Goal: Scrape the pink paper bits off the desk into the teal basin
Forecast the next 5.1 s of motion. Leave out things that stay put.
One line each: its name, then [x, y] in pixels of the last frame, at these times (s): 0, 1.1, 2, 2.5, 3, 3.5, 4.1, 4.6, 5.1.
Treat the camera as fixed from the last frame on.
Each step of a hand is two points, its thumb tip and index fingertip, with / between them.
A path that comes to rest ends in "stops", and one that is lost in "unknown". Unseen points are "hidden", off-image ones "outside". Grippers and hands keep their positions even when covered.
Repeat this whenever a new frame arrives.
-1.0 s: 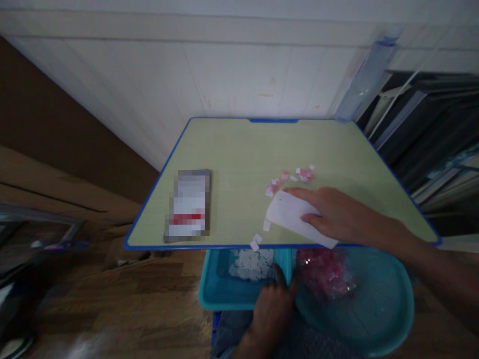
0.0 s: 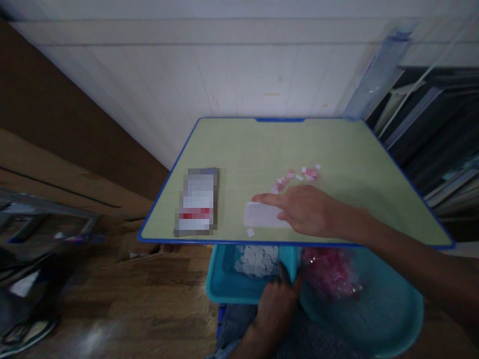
white scraper card: [266, 214] hidden [361, 202] [363, 193] [343, 175] [326, 160] [365, 168] [355, 203] [370, 231]
pink paper bits: [310, 174] hidden [316, 187] [350, 207] [352, 208] [352, 208] [352, 208] [348, 222] [359, 245]
left hand: [291, 289]/[302, 270] [285, 291]/[300, 269] [281, 291]/[298, 270] stops

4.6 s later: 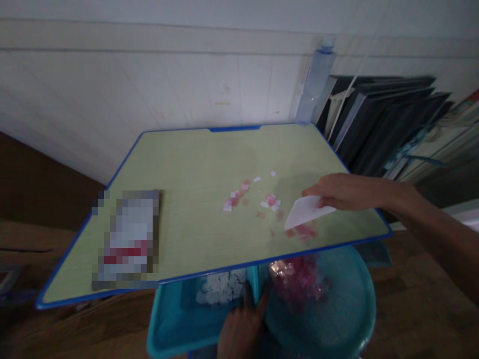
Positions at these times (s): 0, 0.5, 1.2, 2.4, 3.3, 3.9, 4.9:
white scraper card: [306, 210] [320, 239] [282, 202] [264, 189] [270, 195] [274, 198] [267, 213]
pink paper bits: [303, 230] [316, 253] [283, 235] [283, 235] [283, 235] [271, 215] [276, 232]
white paper bits: hidden hidden hidden hidden hidden [259, 224] [248, 222]
right hand: [319, 204]/[308, 209] [334, 231]/[328, 236] [303, 200]/[291, 200] [281, 186]/[273, 190] unknown

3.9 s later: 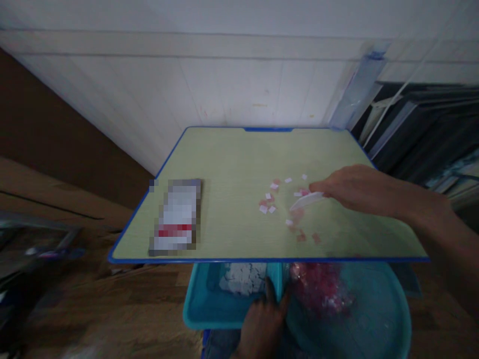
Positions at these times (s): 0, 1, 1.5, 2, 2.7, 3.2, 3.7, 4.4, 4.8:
white scraper card: [307, 199] [300, 212] [255, 243] [248, 257] [325, 195] [309, 232] [345, 258] [365, 260] [336, 195]
pink paper bits: [298, 216] [306, 232] [306, 232] [306, 232] [306, 232] [311, 241] [302, 192] stops
white paper bits: [290, 222] [279, 218] [245, 252] [303, 228] stops
right hand: [323, 190]/[306, 194] [316, 205]/[308, 211] [272, 236]/[261, 238] [273, 252]/[265, 258] [332, 191]/[321, 190] [326, 219]/[323, 231] [371, 251]/[371, 262] [376, 254]/[359, 250] [356, 196]/[345, 195]

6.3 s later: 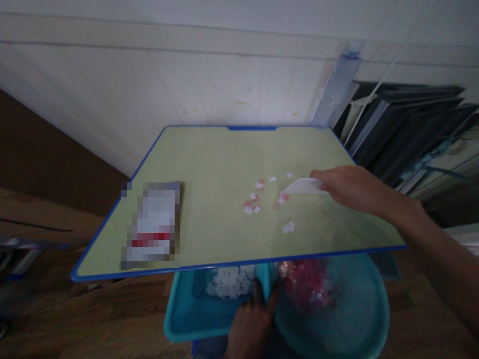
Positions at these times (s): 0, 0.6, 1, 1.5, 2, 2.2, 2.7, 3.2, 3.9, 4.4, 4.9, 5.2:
white scraper card: [304, 186] [316, 184] [309, 189] [312, 202] [301, 192] [318, 201] [310, 209] [314, 209] [321, 209] [302, 209] [317, 206] [327, 204]
pink paper bits: [284, 198] [283, 199] [283, 200] [279, 209] [272, 217] stops
right hand: [328, 185]/[314, 186] [337, 185]/[326, 188] [329, 191]/[315, 190] [322, 196]/[312, 191] [320, 193]/[305, 187] [337, 196]/[316, 194] [332, 204]/[314, 205] unknown

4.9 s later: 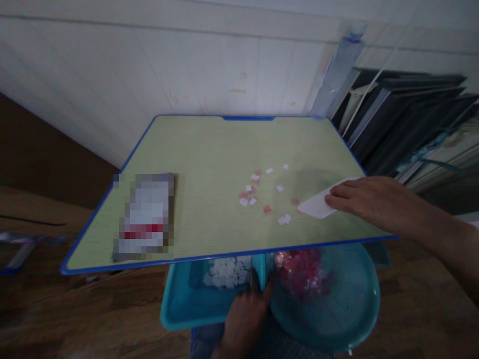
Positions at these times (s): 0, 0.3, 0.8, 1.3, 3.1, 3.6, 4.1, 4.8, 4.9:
white scraper card: [312, 197] [322, 196] [305, 196] [325, 208] [366, 237] [343, 213] [344, 242] [325, 239] [322, 239]
white paper bits: [284, 219] [284, 219] [284, 219] [284, 219] [318, 236] [316, 236] [309, 238] [267, 231] [267, 231]

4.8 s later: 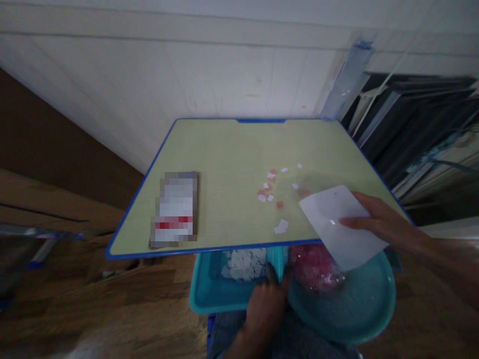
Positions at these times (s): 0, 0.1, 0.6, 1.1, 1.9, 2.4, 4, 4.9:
white scraper card: [341, 232] [339, 232] [282, 247] [278, 199] [296, 201] [335, 213] [340, 221] [297, 172]
pink paper bits: [281, 204] [281, 204] [281, 204] [281, 204] [281, 204] [314, 230] [316, 264] [316, 264]
white paper bits: [281, 226] [281, 226] [248, 243] [245, 264] stops
left hand: [276, 292]/[289, 270] [276, 291]/[289, 270] [279, 292]/[287, 281] [278, 289]/[289, 269] stops

